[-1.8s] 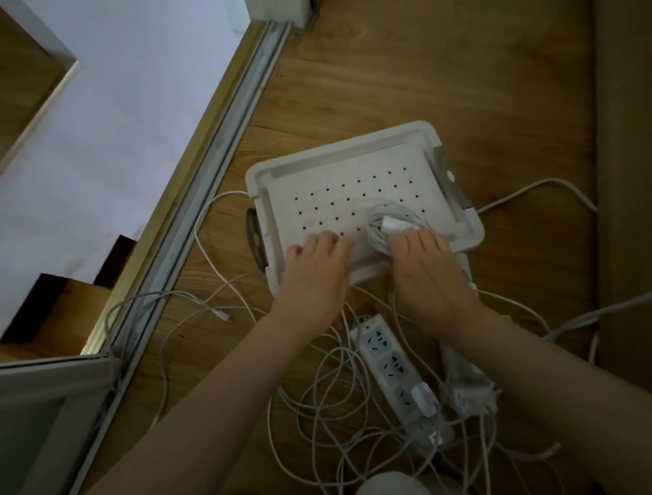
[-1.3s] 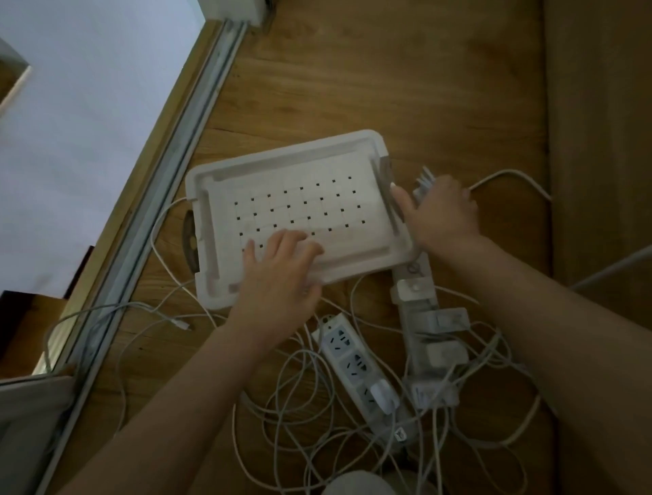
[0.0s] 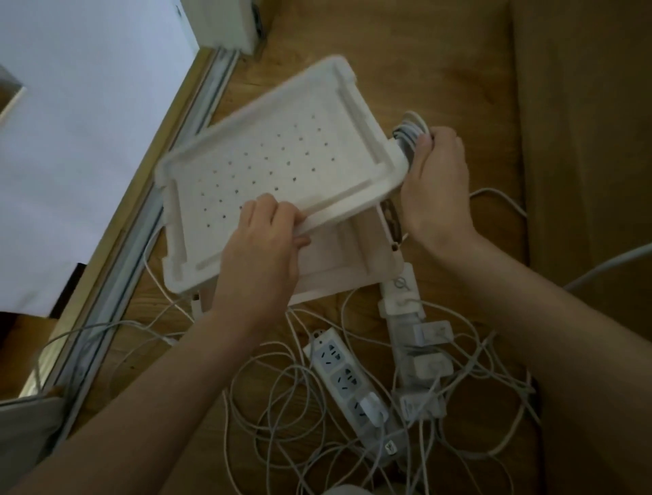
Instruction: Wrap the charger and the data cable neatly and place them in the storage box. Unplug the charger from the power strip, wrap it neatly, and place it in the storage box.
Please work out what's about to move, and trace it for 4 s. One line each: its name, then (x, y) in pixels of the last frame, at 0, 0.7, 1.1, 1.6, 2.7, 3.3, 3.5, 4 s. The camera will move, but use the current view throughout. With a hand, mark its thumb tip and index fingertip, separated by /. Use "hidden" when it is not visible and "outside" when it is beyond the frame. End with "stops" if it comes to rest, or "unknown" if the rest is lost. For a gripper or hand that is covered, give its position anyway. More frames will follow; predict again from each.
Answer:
white perforated box lid: (273, 171) (110, 271) (154, 227) (144, 227) (157, 215) (174, 230) (176, 245) (176, 245)
white plastic storage box: (316, 250) (296, 237) (326, 225) (332, 225) (338, 211) (328, 189) (336, 192) (336, 192)
small white charger with coiled cable: (412, 135) (273, 272) (305, 258) (301, 237) (281, 225) stops
left hand: (301, 239)/(292, 226) (171, 275)/(157, 269) (197, 229)/(189, 218) (243, 267)/(228, 242) (209, 284)/(197, 259) (239, 308)/(248, 295) (309, 387)/(321, 368) (320, 371)/(330, 359)
right hand: (432, 126)/(416, 132) (238, 309)/(255, 282) (267, 289)/(287, 265) (307, 238)/(311, 233) (282, 279)/(256, 265) (286, 260)/(266, 242) (325, 328)/(313, 319) (352, 383)/(349, 371)

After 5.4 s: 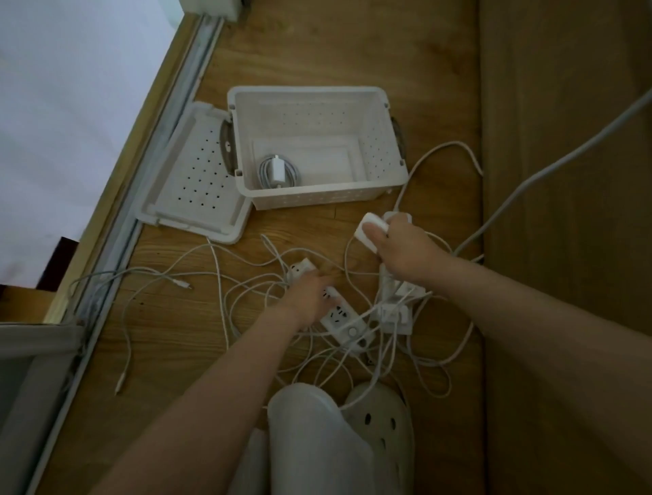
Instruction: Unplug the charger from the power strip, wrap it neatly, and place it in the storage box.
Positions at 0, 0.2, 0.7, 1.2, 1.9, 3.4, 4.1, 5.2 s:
large white charger with long cable: (371, 231) (380, 194) outside hidden hidden hidden hidden hidden
left hand: (340, 296)/(338, 280) (343, 210)/(364, 239) (179, 6)/(260, 81) unknown
right hand: (365, 222)/(381, 230) (367, 193)/(392, 196) (194, 106)/(236, 98) (193, 389)/(260, 464) unknown

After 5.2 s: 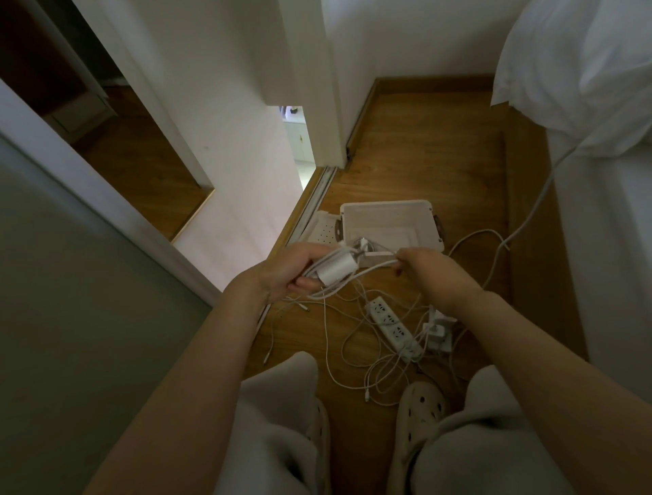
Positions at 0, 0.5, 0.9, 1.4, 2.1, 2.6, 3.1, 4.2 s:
large white charger with long cable: (336, 267) (329, 254) (326, 235) (319, 222) (340, 277) (325, 251) (315, 223) (334, 271)
left hand: (335, 248)/(353, 268) (333, 249)/(328, 256) (329, 228)/(322, 229) (313, 219)/(330, 213) (351, 259)/(354, 267) (333, 247)/(324, 243) (308, 216)/(321, 215) (345, 258)/(334, 261)
right hand: (405, 267)/(395, 274) (372, 249)/(370, 259) (363, 244)/(353, 249) (341, 283)/(331, 290) (373, 253)/(381, 256) (361, 258)/(365, 276) (338, 300)/(316, 288) (376, 249)/(378, 254)

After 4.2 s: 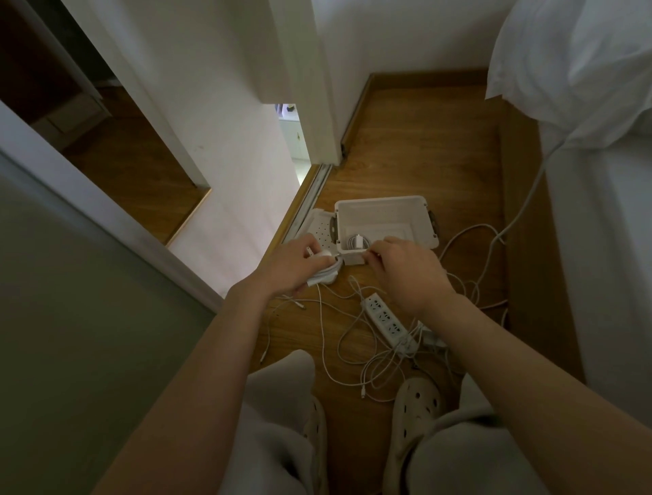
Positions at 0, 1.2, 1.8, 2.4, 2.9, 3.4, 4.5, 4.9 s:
large white charger with long cable: (323, 268) (319, 244) (319, 287) (309, 237) (319, 223) (332, 279) (329, 223) (330, 234)
left hand: (334, 255)/(323, 259) (314, 225)/(333, 237) (335, 262)/(328, 273) (299, 219)/(302, 224) (310, 215)/(332, 213) (346, 248)/(345, 265) (325, 214)/(318, 214) (309, 211)/(317, 222)
right hand: (364, 245)/(366, 251) (363, 262)/(375, 281) (348, 259)/(362, 279) (327, 299)/(311, 279) (346, 276)/(343, 287) (366, 249)/(370, 255) (401, 214)/(385, 220) (341, 278)/(324, 264)

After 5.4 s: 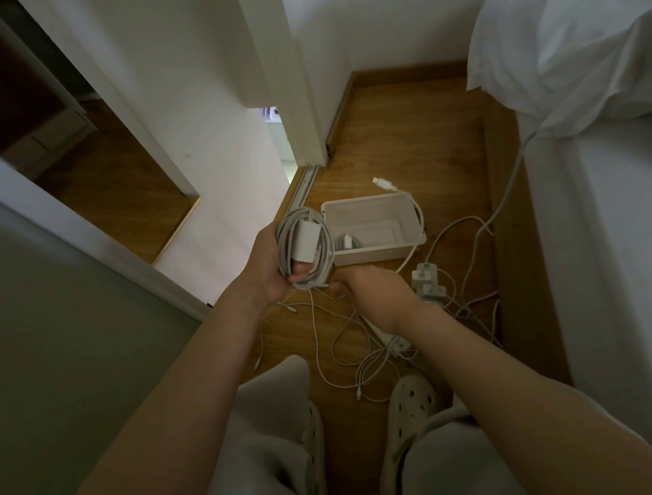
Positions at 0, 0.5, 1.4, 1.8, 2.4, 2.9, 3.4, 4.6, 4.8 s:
large white charger with long cable: (306, 243) (305, 288) (321, 267) (334, 251) (317, 253) (324, 267) (346, 258) (337, 251) (335, 252)
left hand: (298, 219)/(319, 230) (312, 271)/(312, 265) (304, 214)/(306, 223) (349, 248)/(331, 234) (330, 250)/(322, 234) (338, 262)/(333, 260) (357, 252)/(358, 251) (330, 224)/(346, 238) (328, 224)/(349, 241)
right hand: (338, 282)/(332, 293) (348, 269)/(330, 251) (331, 260)/(336, 272) (344, 253)/(345, 276) (347, 269)/(342, 264) (366, 264)/(367, 267) (401, 244)/(396, 240) (353, 259)/(337, 259) (355, 259)/(358, 250)

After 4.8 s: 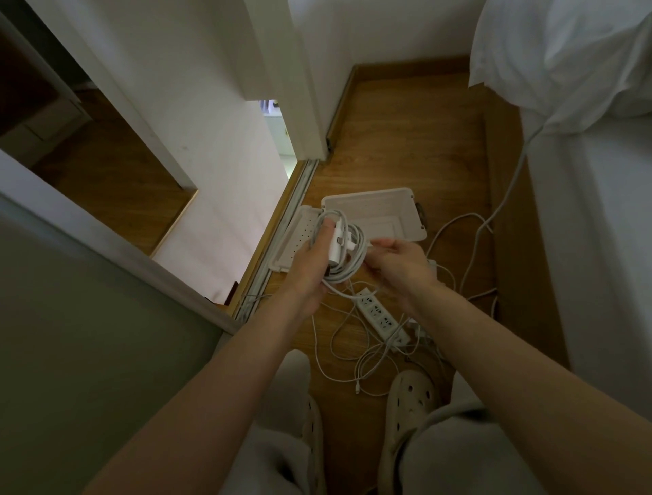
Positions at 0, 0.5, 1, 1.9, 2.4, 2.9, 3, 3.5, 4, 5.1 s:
large white charger with long cable: (338, 247) (343, 249) (347, 245) (329, 243) (345, 230) (357, 245) (357, 245) (351, 244) (356, 243) (369, 255)
left hand: (331, 218)/(352, 235) (340, 219)/(350, 236) (345, 218)/(352, 228) (321, 216)/(334, 236) (337, 205)/(362, 215) (356, 218)/(365, 234) (355, 216)/(361, 231) (346, 215)/(347, 226) (352, 217)/(363, 234) (370, 232)/(375, 254)
right hand: (357, 254)/(361, 245) (365, 243)/(367, 228) (353, 246)/(350, 239) (392, 210)/(390, 209) (373, 236)/(363, 236) (373, 245)/(372, 236) (368, 246)/(369, 237) (372, 254)/(383, 234) (383, 260)/(381, 231) (398, 219)/(386, 220)

